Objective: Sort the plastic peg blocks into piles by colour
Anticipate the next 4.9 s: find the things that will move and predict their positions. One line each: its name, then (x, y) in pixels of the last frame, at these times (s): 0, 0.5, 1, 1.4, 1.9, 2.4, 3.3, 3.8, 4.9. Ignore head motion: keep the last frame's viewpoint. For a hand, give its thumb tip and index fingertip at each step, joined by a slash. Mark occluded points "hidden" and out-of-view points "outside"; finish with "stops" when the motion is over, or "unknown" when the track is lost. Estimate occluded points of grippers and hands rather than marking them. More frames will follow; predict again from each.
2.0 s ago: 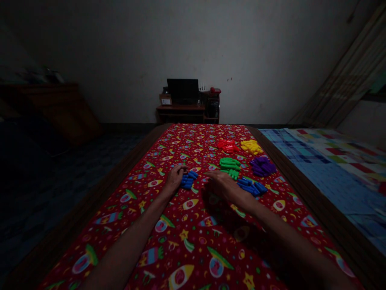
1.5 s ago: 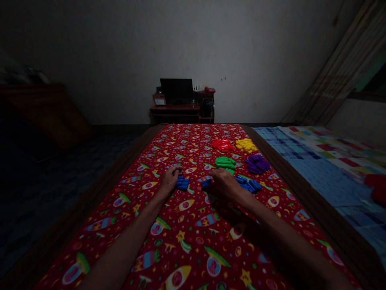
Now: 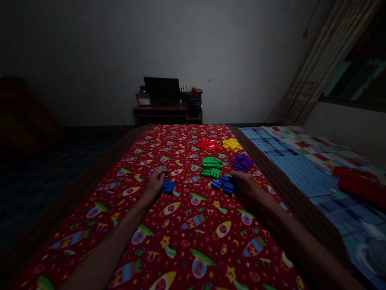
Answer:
blue peg block: (168, 189) (168, 189) (168, 189) (168, 189) (164, 187) (224, 183) (225, 191) stops
blue peg block: (166, 183) (166, 183) (166, 183) (166, 183) (166, 183) (166, 183) (166, 185) (235, 178) hidden
bunch of blue peg blocks: (224, 184) (227, 183) (230, 182) (228, 179) (233, 180) stops
left hand: (165, 174)/(169, 173) (165, 175)/(169, 173) (165, 175)/(169, 173) (166, 175)/(169, 173) (160, 172)/(164, 169) (165, 174)/(169, 172) (155, 170)/(157, 167) (158, 171)/(159, 168) (131, 171)/(130, 169)
right hand: (236, 180)/(229, 179) (216, 188)/(214, 187) (227, 189)/(226, 175) (227, 188)/(225, 178) (170, 195)/(168, 182) (228, 186)/(224, 178) (169, 198)/(161, 189) (233, 179)/(230, 179) (263, 158)/(259, 161)

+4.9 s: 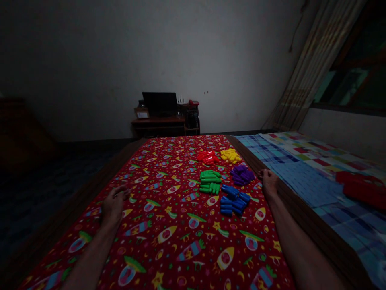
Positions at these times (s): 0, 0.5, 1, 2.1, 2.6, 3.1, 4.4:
bunch of blue peg blocks: (236, 199) (236, 199) (236, 199) (236, 199) (236, 199) (236, 199) (222, 209)
bunch of green peg blocks: (210, 181) (210, 181) (210, 181) (210, 181) (210, 181) (210, 181) (180, 200)
bunch of purple peg blocks: (242, 175) (242, 175) (242, 175) (242, 175) (242, 175) (203, 179) (198, 188)
bunch of red peg blocks: (207, 157) (207, 157) (207, 157) (207, 157) (202, 158) (172, 173) (159, 188)
bunch of yellow peg blocks: (231, 155) (231, 155) (231, 155) (230, 155) (215, 158) (182, 172) (172, 182)
right hand: (264, 169)/(260, 172) (265, 168)/(260, 172) (264, 168)/(258, 173) (233, 146)/(233, 145) (210, 143)/(209, 146) (177, 162)/(171, 166) (197, 167)/(191, 173)

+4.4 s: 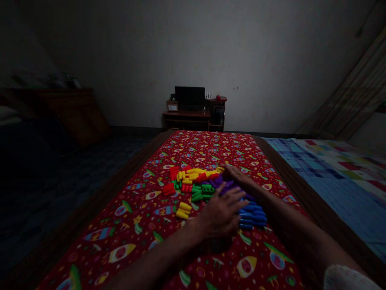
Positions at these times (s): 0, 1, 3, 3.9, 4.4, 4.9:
bunch of blue peg blocks: (250, 213) (181, 206) (174, 186) hidden hidden hidden
bunch of green peg blocks: (202, 193) (193, 207) hidden hidden hidden hidden
bunch of purple peg blocks: (223, 185) (192, 174) hidden hidden hidden hidden
bunch of yellow peg blocks: (196, 174) (170, 174) (169, 167) hidden hidden hidden
left hand: (236, 217)/(244, 205) (191, 189)/(193, 180) (162, 177)/(162, 165) (176, 166)/(173, 156) (178, 170)/(174, 161) (186, 189)/(187, 176)
right hand: (223, 164)/(215, 169) (191, 175)/(189, 167) (184, 173)/(183, 161) (191, 166)/(190, 156) (199, 209)/(191, 198) (185, 172)/(182, 170)

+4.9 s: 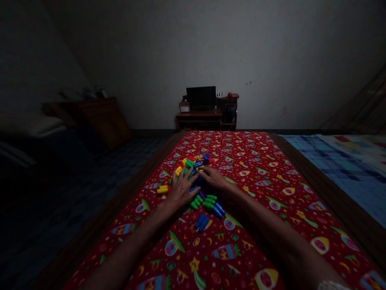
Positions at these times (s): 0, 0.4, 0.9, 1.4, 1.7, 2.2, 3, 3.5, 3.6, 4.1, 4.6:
left hand: (199, 189)/(200, 177) (191, 166)/(188, 159) (185, 178)/(186, 168) (205, 183)/(204, 172) (209, 157)/(211, 152) (217, 153)/(220, 154) (215, 242)/(212, 195) (194, 162)/(194, 157) (197, 163)/(199, 159) (221, 160)/(221, 155) (256, 168)/(260, 165)
right hand: (198, 172)/(195, 170) (236, 175)/(232, 174) (262, 172)/(261, 167) (263, 172)/(264, 167) (263, 171)/(264, 167) (263, 172)/(264, 167) (263, 171)/(264, 166) (272, 179)/(268, 173) stops

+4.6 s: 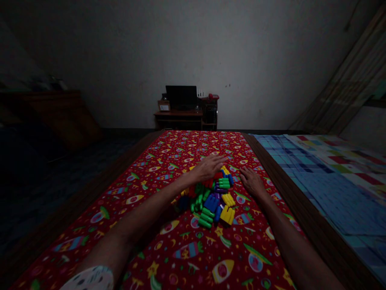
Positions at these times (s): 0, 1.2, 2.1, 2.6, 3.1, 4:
yellow peg block: hidden (229, 190) (229, 190) (229, 190) (229, 190) (240, 164)
left hand: (223, 167)/(228, 164) (183, 183)/(191, 172) (164, 181)/(167, 175) stops
right hand: (241, 175)/(239, 170) (241, 175)/(239, 173) (246, 156)/(244, 160) (226, 162)/(225, 164) (233, 157)/(233, 162) (241, 162)/(243, 162)

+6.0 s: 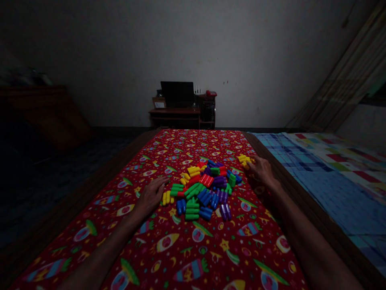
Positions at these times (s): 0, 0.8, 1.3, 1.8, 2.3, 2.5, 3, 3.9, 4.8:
yellow peg block: (194, 171) (197, 174) (235, 156) hidden hidden hidden hidden hidden hidden
yellow peg block: hidden hidden (192, 170) (199, 163) (256, 156) hidden hidden hidden hidden
yellow peg block: hidden hidden hidden (197, 174) (200, 171) (198, 171) (210, 169) hidden hidden
yellow peg block: hidden hidden hidden hidden hidden hidden hidden (202, 170) (256, 162)
left hand: (164, 185)/(169, 180) (197, 175)/(197, 174) (193, 171)/(194, 165) (201, 168)/(198, 154) (199, 175)/(202, 172) (200, 171)/(200, 168) (206, 175)/(209, 164) (203, 175)/(201, 176) (167, 198)/(171, 190)
right hand: (248, 162)/(249, 157) (201, 182)/(191, 172) (236, 156)/(235, 153) (217, 163)/(213, 159) (258, 156)/(256, 155) (256, 159)/(255, 164) (213, 170)/(208, 171) (212, 174)/(206, 169) (261, 153)/(257, 152)

